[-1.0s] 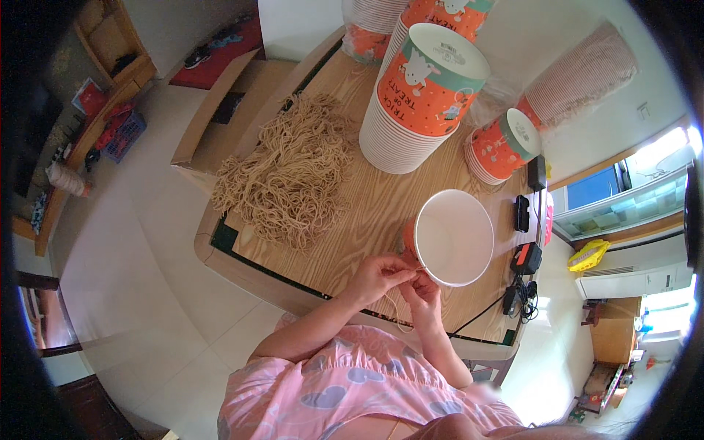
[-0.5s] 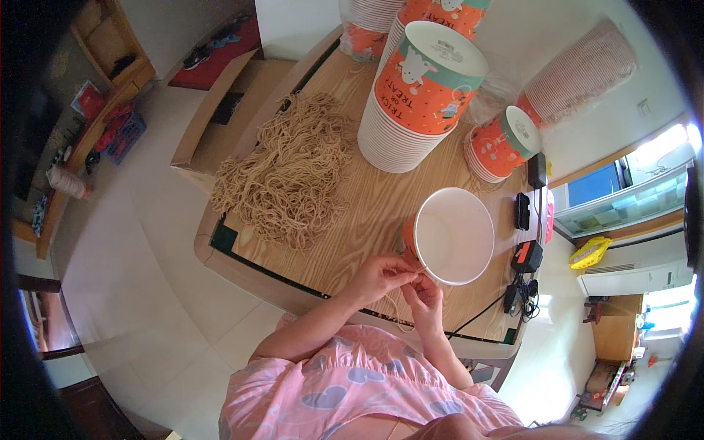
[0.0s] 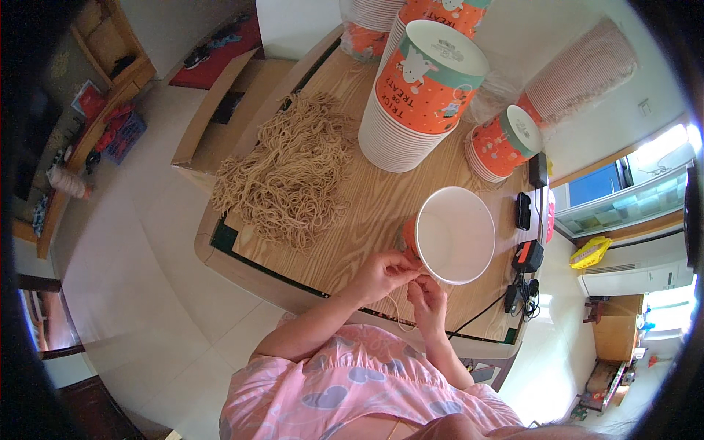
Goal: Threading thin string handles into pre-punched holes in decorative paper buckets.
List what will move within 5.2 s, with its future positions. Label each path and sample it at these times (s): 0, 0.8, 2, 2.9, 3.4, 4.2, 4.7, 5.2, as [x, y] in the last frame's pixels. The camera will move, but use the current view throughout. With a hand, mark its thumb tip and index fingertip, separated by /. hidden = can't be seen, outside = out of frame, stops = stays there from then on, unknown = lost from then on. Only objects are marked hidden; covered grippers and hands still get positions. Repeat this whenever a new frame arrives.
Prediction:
orange paper bucket with white interior: [452, 235] [448, 236] [431, 221] [438, 206] [439, 203] [448, 205] [448, 205] [439, 220]
thin beige string: [397, 305] [397, 306] [397, 307] [396, 301] [400, 289] [420, 286] [403, 294] [475, 299]
left hand: [415, 276]/[416, 271] [409, 277]/[409, 274] [419, 281]/[418, 274] [418, 255]/[422, 251] [417, 245]/[420, 244] [422, 245]/[423, 243] [424, 242]/[431, 243] [413, 261]/[417, 262]
right hand: [409, 286]/[407, 284] [410, 287]/[410, 280] [411, 289]/[413, 287] [410, 298]/[412, 299] [433, 270]/[436, 266] [441, 275]/[447, 273] [416, 296]/[420, 293] [558, 327]/[551, 328]

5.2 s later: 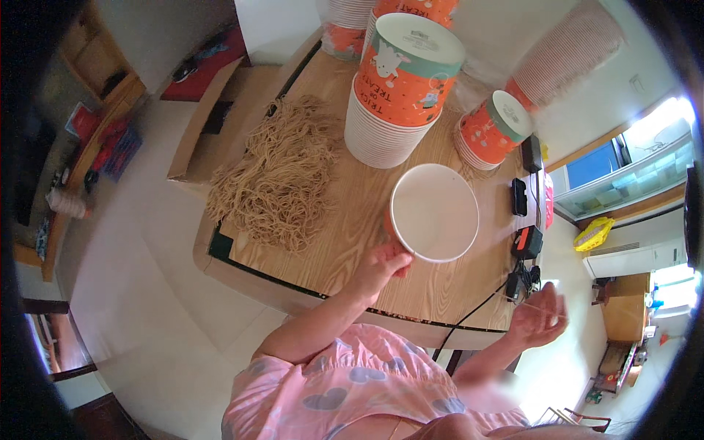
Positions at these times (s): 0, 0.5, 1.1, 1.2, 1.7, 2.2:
orange paper bucket with white interior: [432, 213] [434, 232] [440, 258] [441, 264] stops
thin beige string: [473, 290] [478, 282] [540, 272] [544, 271] [455, 254] [426, 234]
left hand: [408, 256]/[412, 256] [385, 221]/[382, 210] [410, 281]/[405, 274] [410, 291]/[406, 286] [412, 271]/[420, 247] [399, 222]/[403, 213]
right hand: [561, 315]/[554, 317] [553, 280]/[554, 260] [622, 238]/[629, 212] [633, 227]/[637, 203] [460, 247]/[462, 243] [432, 247]/[435, 242]

